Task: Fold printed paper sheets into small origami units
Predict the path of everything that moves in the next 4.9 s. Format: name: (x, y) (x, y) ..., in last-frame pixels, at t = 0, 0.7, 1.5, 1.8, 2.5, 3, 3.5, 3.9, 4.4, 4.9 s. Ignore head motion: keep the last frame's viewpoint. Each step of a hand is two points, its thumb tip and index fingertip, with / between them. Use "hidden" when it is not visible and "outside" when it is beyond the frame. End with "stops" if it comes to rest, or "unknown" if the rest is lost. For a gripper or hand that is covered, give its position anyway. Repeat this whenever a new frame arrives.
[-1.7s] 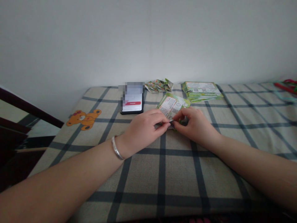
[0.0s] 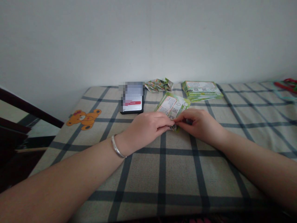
green printed paper sheet: (174, 126) (173, 129) (171, 128) (170, 127) (167, 125) (167, 123) (169, 124) (172, 122) (175, 124) (174, 123)
left hand: (170, 128)/(174, 126) (168, 130)/(173, 129) (165, 131)/(172, 132) (162, 129)/(170, 130) (163, 127)/(170, 119) (166, 126)/(170, 117) (168, 125)/(168, 119) (170, 122)/(170, 120) (172, 122)/(172, 121) (172, 124)/(166, 127)
right hand: (179, 123)/(175, 126) (178, 127)/(176, 130) (179, 130)/(174, 132) (179, 135)/(172, 135) (177, 133)/(171, 134) (175, 131)/(170, 133) (172, 127)/(175, 124) (174, 124)/(175, 124) (178, 123)/(179, 127) (179, 123)/(180, 126)

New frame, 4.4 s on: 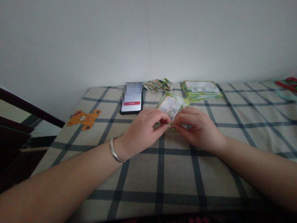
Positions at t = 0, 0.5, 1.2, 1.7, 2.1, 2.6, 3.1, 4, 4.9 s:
green printed paper sheet: (171, 126) (170, 125) (168, 125) (168, 126) (169, 124) (169, 124) (169, 123) (168, 120) (169, 120)
left hand: (168, 125)/(168, 123) (168, 126)/(163, 129) (167, 124)/(166, 126) (166, 127)/(167, 129) (164, 126)/(166, 128) (160, 125)/(164, 126) (162, 124)/(163, 125) (164, 122)/(164, 114) (161, 115)/(162, 110)
right hand: (174, 125)/(175, 130) (175, 126)/(175, 129) (172, 127)/(172, 127) (171, 130)/(169, 130) (176, 129)/(173, 129) (179, 128)/(176, 128) (174, 128)/(174, 129) (175, 124)/(173, 116) (180, 118)/(179, 111)

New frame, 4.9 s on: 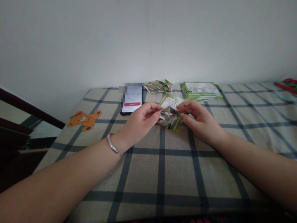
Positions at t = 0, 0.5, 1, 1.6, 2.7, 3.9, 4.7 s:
green printed paper sheet: (169, 118) (169, 118) (170, 120) (169, 121) (168, 123) (170, 113) (171, 111)
left hand: (161, 113)/(162, 109) (166, 122)/(166, 114) (166, 122)/(168, 115) (167, 126)/(168, 121) (164, 124)/(165, 122) stops
right hand: (180, 116)/(179, 110) (179, 121)/(173, 118) (171, 129)/(172, 124) (173, 123)/(172, 123) (170, 125)/(166, 125) (177, 122)/(177, 124) (175, 126)/(176, 123)

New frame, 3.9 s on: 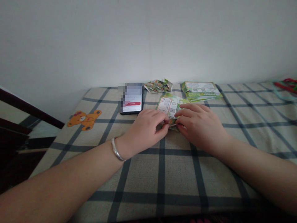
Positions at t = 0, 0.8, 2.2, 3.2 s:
left hand: (167, 125)/(167, 125) (167, 124)/(167, 125) (164, 125)/(158, 125) (167, 127)/(160, 122)
right hand: (179, 123)/(178, 125) (176, 127)/(178, 124) (171, 125)/(180, 125) (172, 126)/(174, 125)

